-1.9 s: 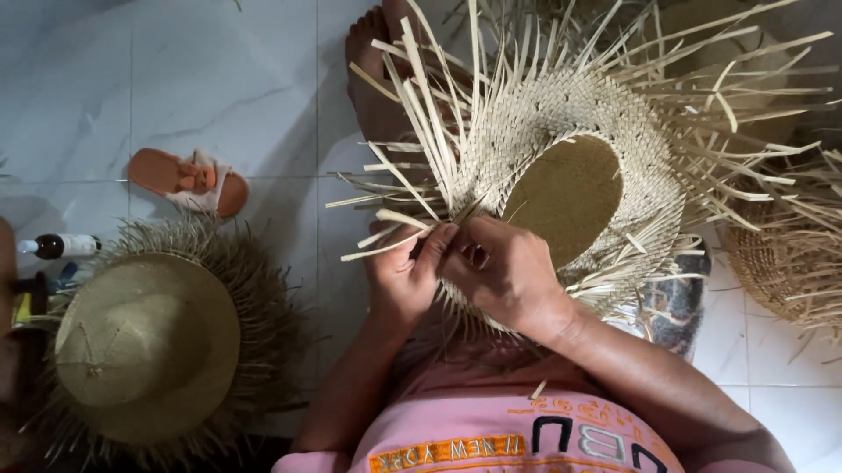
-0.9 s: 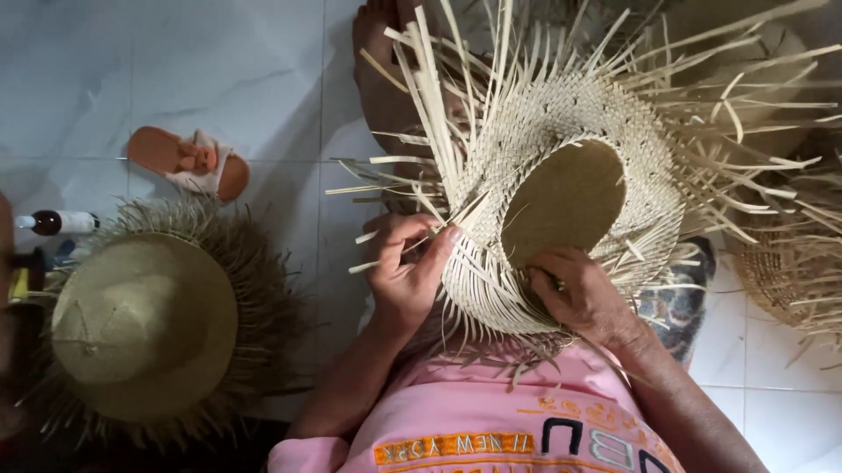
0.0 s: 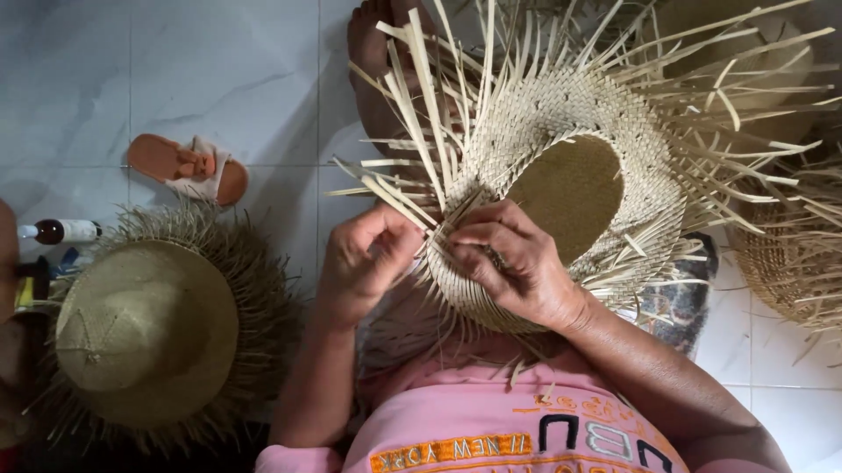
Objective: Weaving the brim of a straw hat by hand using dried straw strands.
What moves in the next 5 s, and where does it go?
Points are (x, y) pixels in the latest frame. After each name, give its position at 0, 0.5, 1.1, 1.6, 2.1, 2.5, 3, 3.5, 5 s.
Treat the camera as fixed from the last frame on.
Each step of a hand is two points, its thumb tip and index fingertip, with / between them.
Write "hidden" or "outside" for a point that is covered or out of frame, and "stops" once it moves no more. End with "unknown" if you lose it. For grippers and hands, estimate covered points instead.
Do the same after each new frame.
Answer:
left hand: (419, 241)/(417, 251) (410, 251)/(422, 247) (406, 248)/(415, 258) (417, 248)/(422, 256) (421, 244)/(418, 250) (427, 254)/(431, 237) (424, 245)/(429, 237) (438, 247)/(432, 244) (430, 230)/(434, 239)
right hand: (461, 249)/(455, 240) (452, 250)/(446, 245) (457, 252)/(454, 258) (443, 235)/(451, 231) (460, 196)/(462, 194) (417, 257)/(405, 237) (440, 258)/(452, 242) (439, 235)/(426, 246) (473, 261)/(458, 270)

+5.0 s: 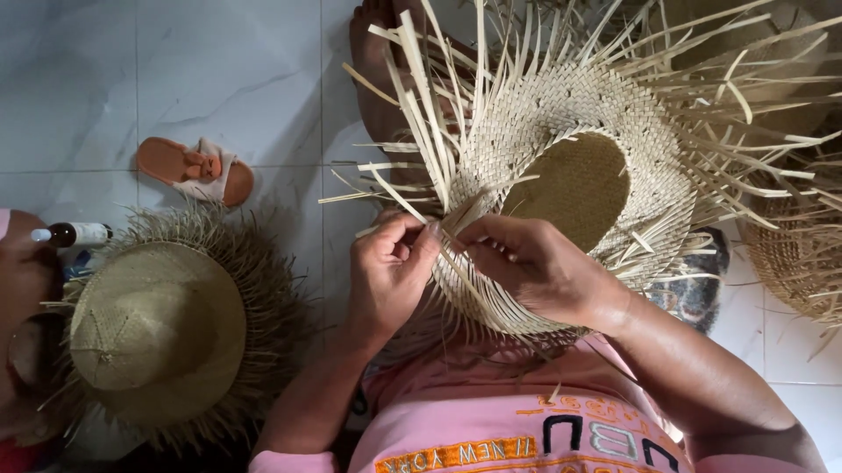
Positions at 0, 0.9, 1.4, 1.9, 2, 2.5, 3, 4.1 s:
partly woven straw hat: (564, 193) (567, 193) (566, 194) (566, 195) (565, 195) (579, 203) (576, 207) (550, 197)
left hand: (435, 227)/(439, 237) (439, 240)/(438, 224) (447, 221)/(453, 226) (458, 224)/(463, 241) (445, 220)/(447, 238) (457, 230)/(452, 227) (465, 224)/(472, 200) (410, 232)/(422, 240)
right hand: (478, 258)/(463, 267) (464, 226)/(459, 205) (458, 211)/(450, 215) (489, 263)/(485, 251) (491, 267)/(484, 264) (470, 230)/(455, 202) (446, 274)/(448, 260) (432, 273)/(432, 269)

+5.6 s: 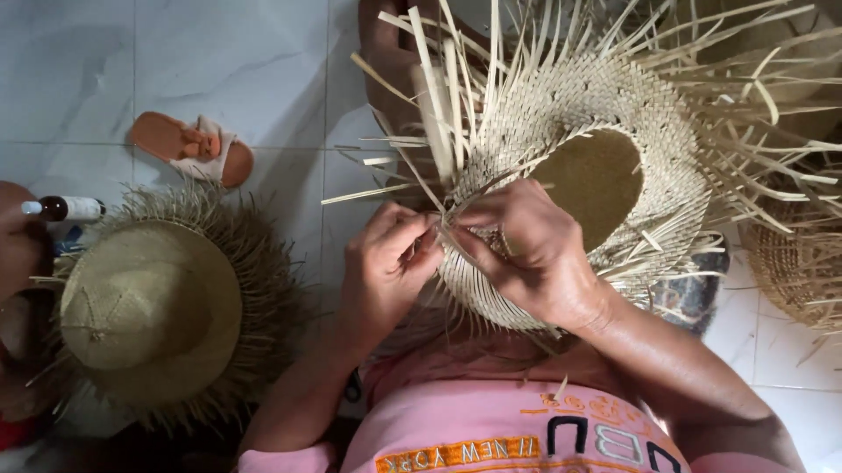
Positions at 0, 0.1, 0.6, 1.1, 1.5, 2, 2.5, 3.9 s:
left hand: (437, 245)/(440, 225) (433, 246)/(439, 225) (434, 231)/(444, 226) (439, 227)/(445, 222) (451, 242)/(446, 241) (442, 238)/(443, 222) (451, 224)/(451, 226) (455, 216)/(461, 212)
right hand: (462, 238)/(468, 226) (460, 241)/(461, 225) (461, 252)/(452, 248) (473, 258)/(462, 256) (460, 240)/(444, 240) (450, 230)/(432, 206) (471, 262)/(479, 232) (469, 192)/(457, 194)

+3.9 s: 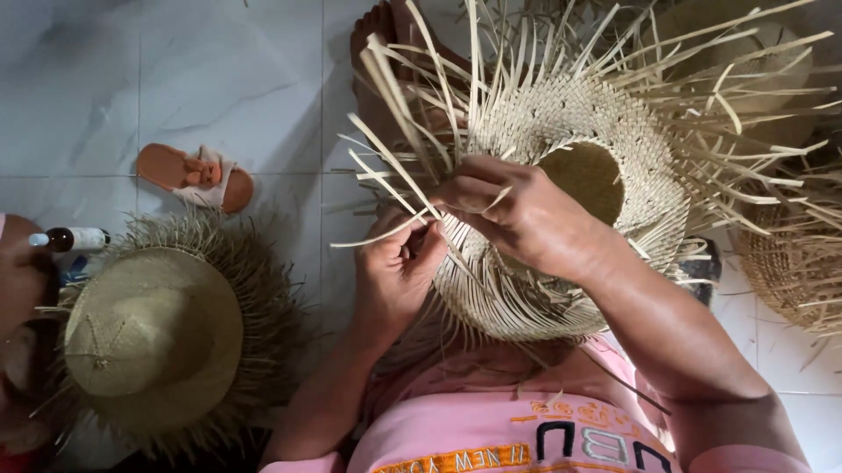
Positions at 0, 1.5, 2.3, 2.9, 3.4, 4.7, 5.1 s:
left hand: (441, 226)/(446, 222) (446, 223)/(444, 220) (453, 231)/(448, 221) (453, 228)/(445, 217) (429, 242)/(393, 207) (410, 228)/(385, 207) (441, 237)/(429, 227)
right hand: (452, 202)/(440, 205) (454, 193)/(445, 188) (445, 172)/(474, 130) (446, 191)/(429, 163) (434, 202)/(423, 196) (590, 232)/(595, 229) (464, 300)/(469, 276)

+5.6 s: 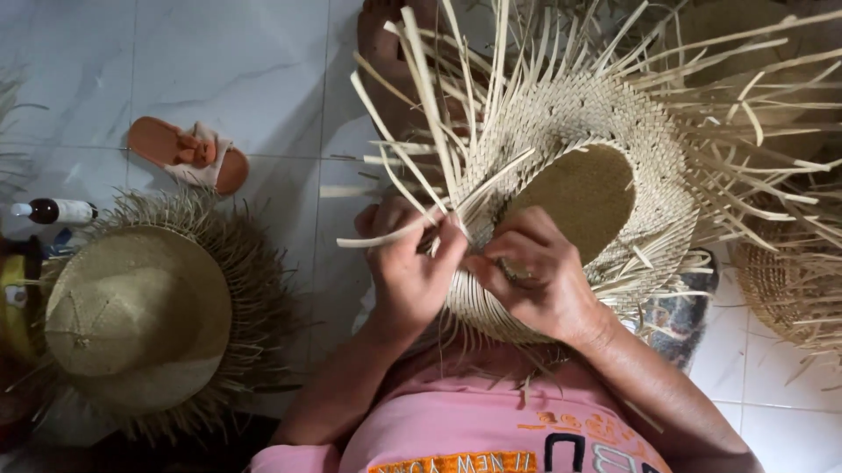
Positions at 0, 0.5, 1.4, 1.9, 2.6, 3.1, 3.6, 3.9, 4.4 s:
left hand: (454, 214)/(448, 220) (452, 222)/(439, 198) (420, 191)/(433, 166) (428, 333)/(430, 324) (430, 221)/(423, 218) (419, 224)/(424, 219) (419, 227)/(430, 231) (418, 226)/(430, 230) (438, 231)/(433, 237)
right hand: (474, 260)/(488, 262) (459, 241)/(464, 228) (461, 246)/(446, 230) (454, 247)/(462, 238) (453, 245)/(452, 238) (452, 247)/(451, 242) (432, 241)/(442, 241) (452, 221)/(452, 224) (450, 213)/(453, 213)

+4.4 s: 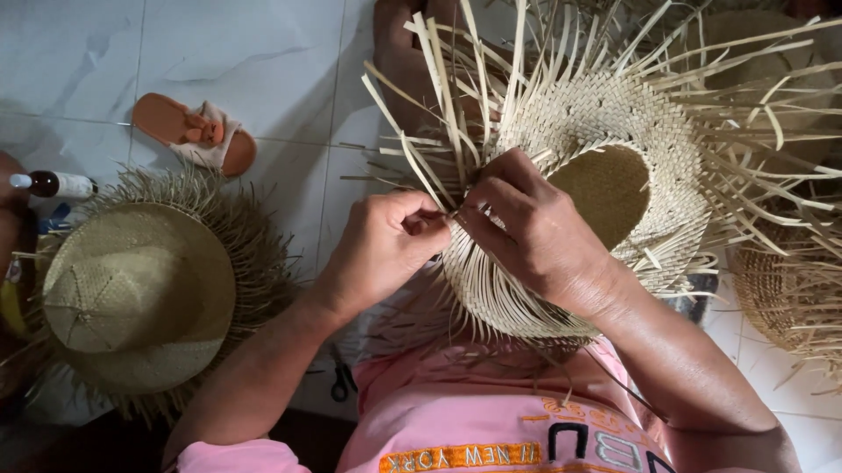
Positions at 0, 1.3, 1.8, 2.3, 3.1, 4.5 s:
left hand: (453, 229)/(447, 234) (448, 213)/(459, 212) (459, 216)/(461, 217) (465, 216)/(460, 216) (469, 215)/(461, 221) (483, 194)/(459, 239)
right hand: (468, 211)/(470, 211) (478, 241)/(471, 241) (540, 180)/(514, 176) (481, 239)/(465, 232) (484, 193)/(472, 207) (464, 278)/(479, 267)

